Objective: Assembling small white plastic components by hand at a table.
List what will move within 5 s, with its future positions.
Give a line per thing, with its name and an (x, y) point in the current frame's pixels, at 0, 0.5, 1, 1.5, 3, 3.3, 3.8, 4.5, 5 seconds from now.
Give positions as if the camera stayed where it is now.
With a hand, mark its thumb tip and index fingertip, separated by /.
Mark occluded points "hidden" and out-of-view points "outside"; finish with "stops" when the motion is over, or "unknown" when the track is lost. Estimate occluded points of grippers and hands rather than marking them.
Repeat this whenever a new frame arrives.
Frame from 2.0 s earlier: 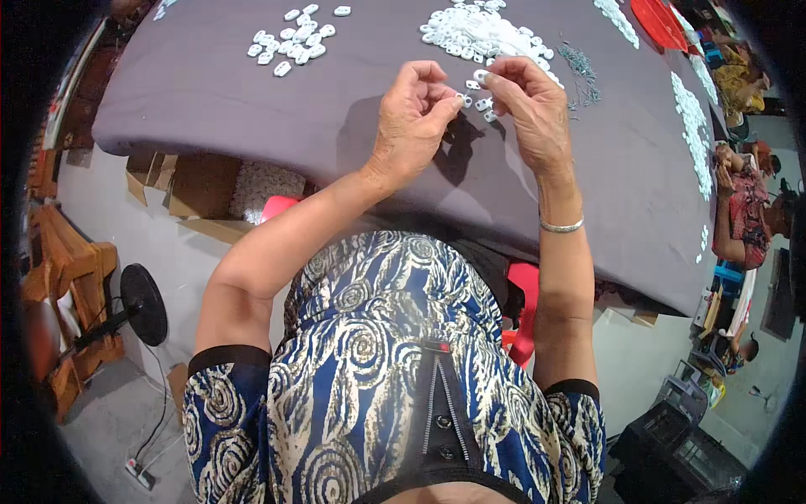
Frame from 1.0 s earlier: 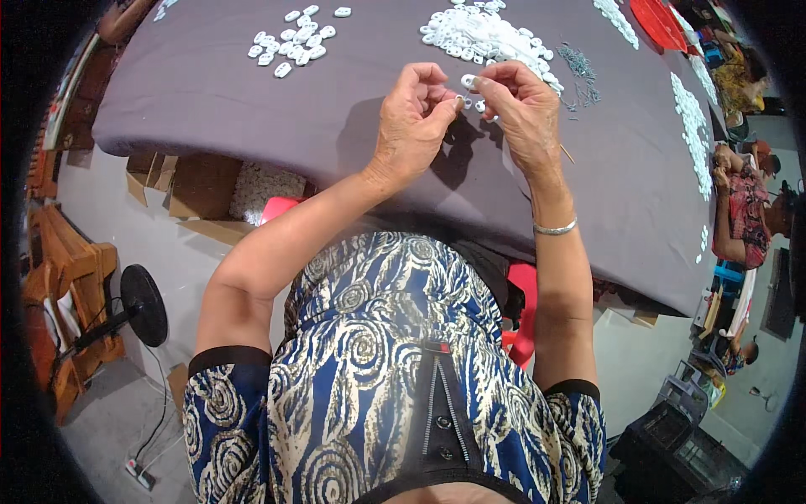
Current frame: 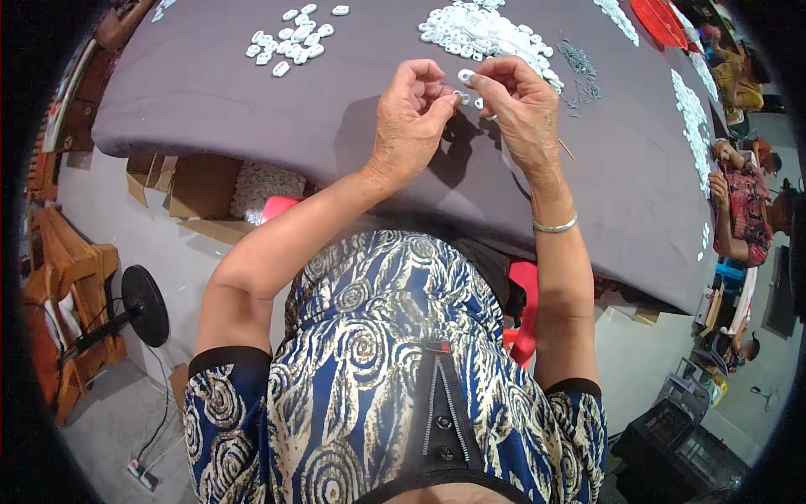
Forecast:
white oval plastic shell: (463, 79) (461, 82) (457, 87) (452, 89) (466, 103) (463, 106) (457, 110) (415, 113) (413, 107)
left hand: (455, 97)/(442, 73) (453, 97)/(441, 72) (451, 101)/(438, 74) (447, 95)/(433, 74) (455, 94)/(449, 81) (454, 97)/(444, 79) (452, 100)/(445, 80) (397, 73)/(451, 94) (395, 66)/(437, 89)

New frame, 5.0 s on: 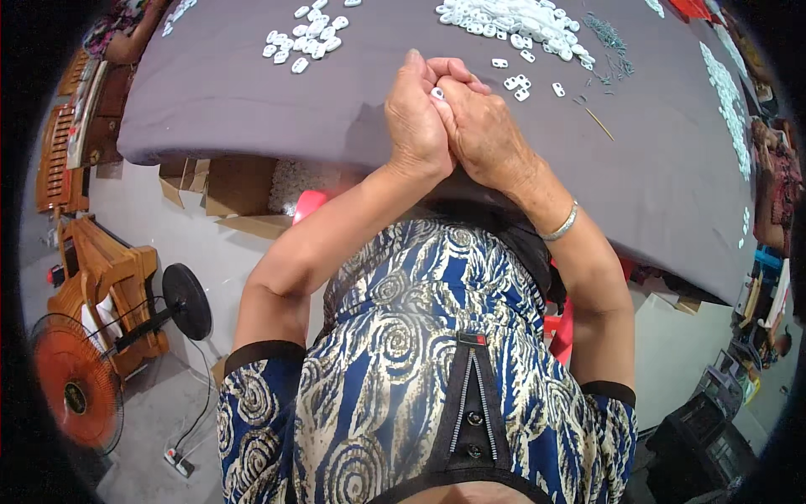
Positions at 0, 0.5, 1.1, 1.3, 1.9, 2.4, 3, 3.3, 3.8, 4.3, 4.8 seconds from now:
white oval plastic shell: (437, 93) (452, 82) (425, 46) hidden hidden hidden hidden hidden hidden hidden hidden
left hand: (413, 53)/(460, 73) (422, 46)/(473, 60) (413, 41)/(417, 41) (312, 22)/(315, 17) (276, 88)/(265, 79) (262, 99)/(257, 93) (255, 100)/(248, 93) (252, 97)/(244, 91) (391, 71)/(392, 61) (461, 87)/(464, 80) (499, 91)/(499, 84)
right hand: (431, 108)/(443, 106) (435, 96)/(457, 92) (460, 162)/(470, 164) (439, 245)/(453, 245) (438, 222)/(436, 210) (483, 234)/(475, 224) (541, 278)/(531, 263) (524, 220)/(514, 207) (504, 233)/(495, 215) (613, 126)/(612, 119) (573, 86)/(577, 92)

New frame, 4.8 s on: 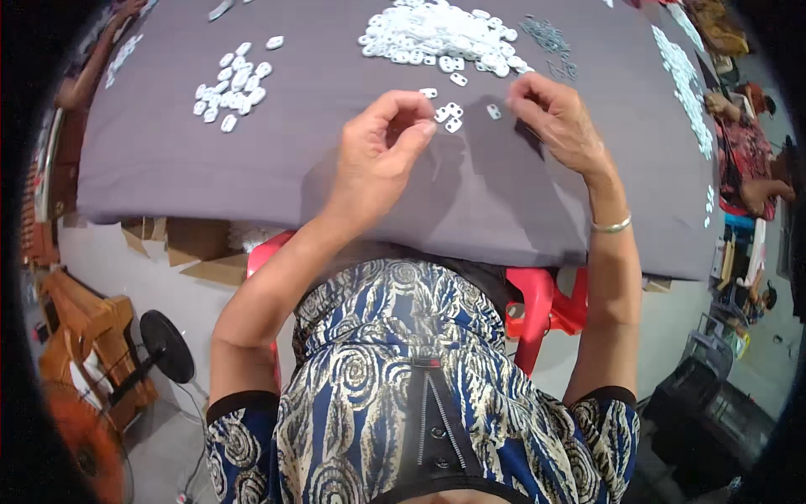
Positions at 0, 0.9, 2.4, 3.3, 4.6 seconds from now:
left hand: (431, 125)/(432, 117) (417, 117)/(409, 89) (408, 114)/(401, 77) (408, 114)/(395, 80) (404, 108)/(402, 82)
right hand: (513, 102)/(518, 107) (429, 110)/(435, 116) (424, 103)/(429, 128) (420, 111)/(422, 112) (422, 112)/(423, 107)

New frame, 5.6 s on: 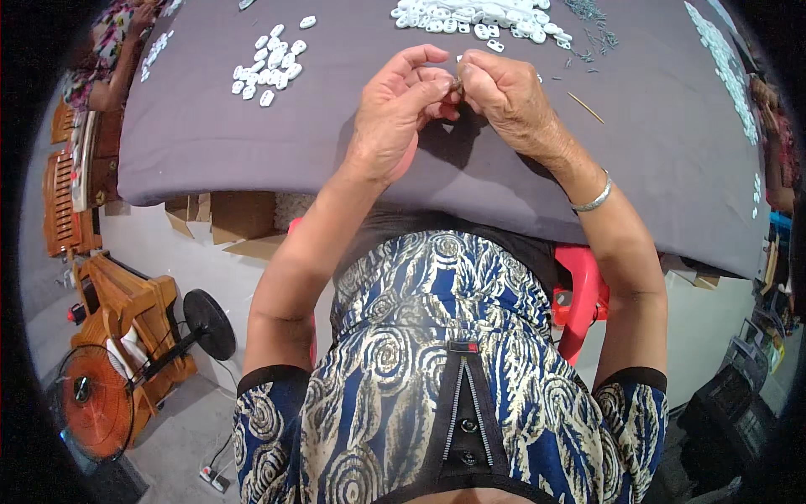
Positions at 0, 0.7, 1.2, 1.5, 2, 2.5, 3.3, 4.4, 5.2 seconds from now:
left hand: (446, 78)/(445, 56) (442, 79)/(427, 53) (445, 81)/(429, 52) (452, 91)/(427, 47) (451, 95)/(427, 46) (452, 93)/(434, 44) (447, 91)/(416, 40) (447, 90)/(420, 44) (395, 64)/(380, 42)
right hand: (463, 70)/(466, 90) (465, 67)/(464, 82) (460, 74)/(462, 75) (463, 73)/(460, 81) (461, 74)/(462, 84) (463, 73)/(466, 93) (460, 85)/(464, 84) (459, 81)/(462, 84) (496, 71)/(492, 65)

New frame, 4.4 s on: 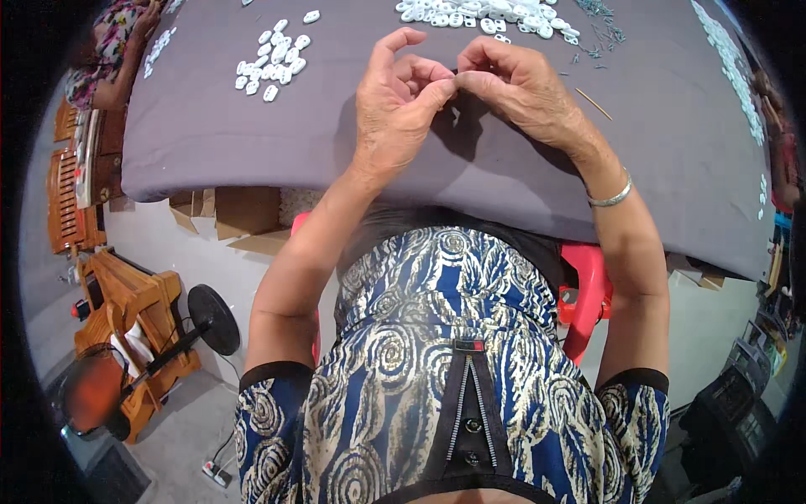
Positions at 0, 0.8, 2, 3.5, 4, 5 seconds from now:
white two-hole plastic insert: hidden (470, 53) (469, 62) (411, 56) (414, 56) (432, 65)
small metal spring: (455, 78) hidden hidden hidden hidden (433, 55)
left hand: (454, 84)/(426, 37) (400, 58)/(385, 36) (451, 81)/(437, 48) (412, 57)/(388, 32) (411, 56)/(388, 36) (427, 68)/(404, 41)
right hand: (466, 76)/(468, 78) (503, 66)/(499, 59) (479, 52)/(472, 36) (460, 43)/(457, 37) (449, 40)/(448, 35) (437, 47)/(437, 54)

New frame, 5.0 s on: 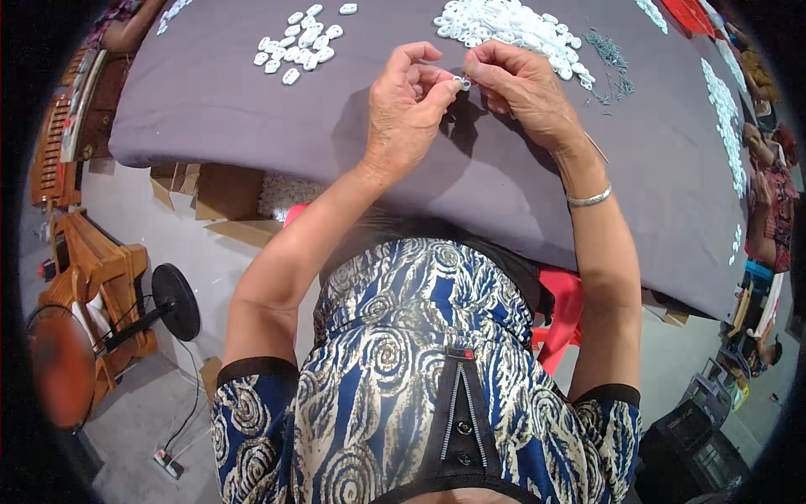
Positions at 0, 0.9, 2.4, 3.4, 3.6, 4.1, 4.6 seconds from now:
right hand: (472, 68)/(468, 74) (467, 75)/(465, 76) (529, 44)/(533, 32) (496, 61)/(496, 52) (492, 69)/(492, 58) (490, 68)/(486, 60) (486, 78)/(487, 65)

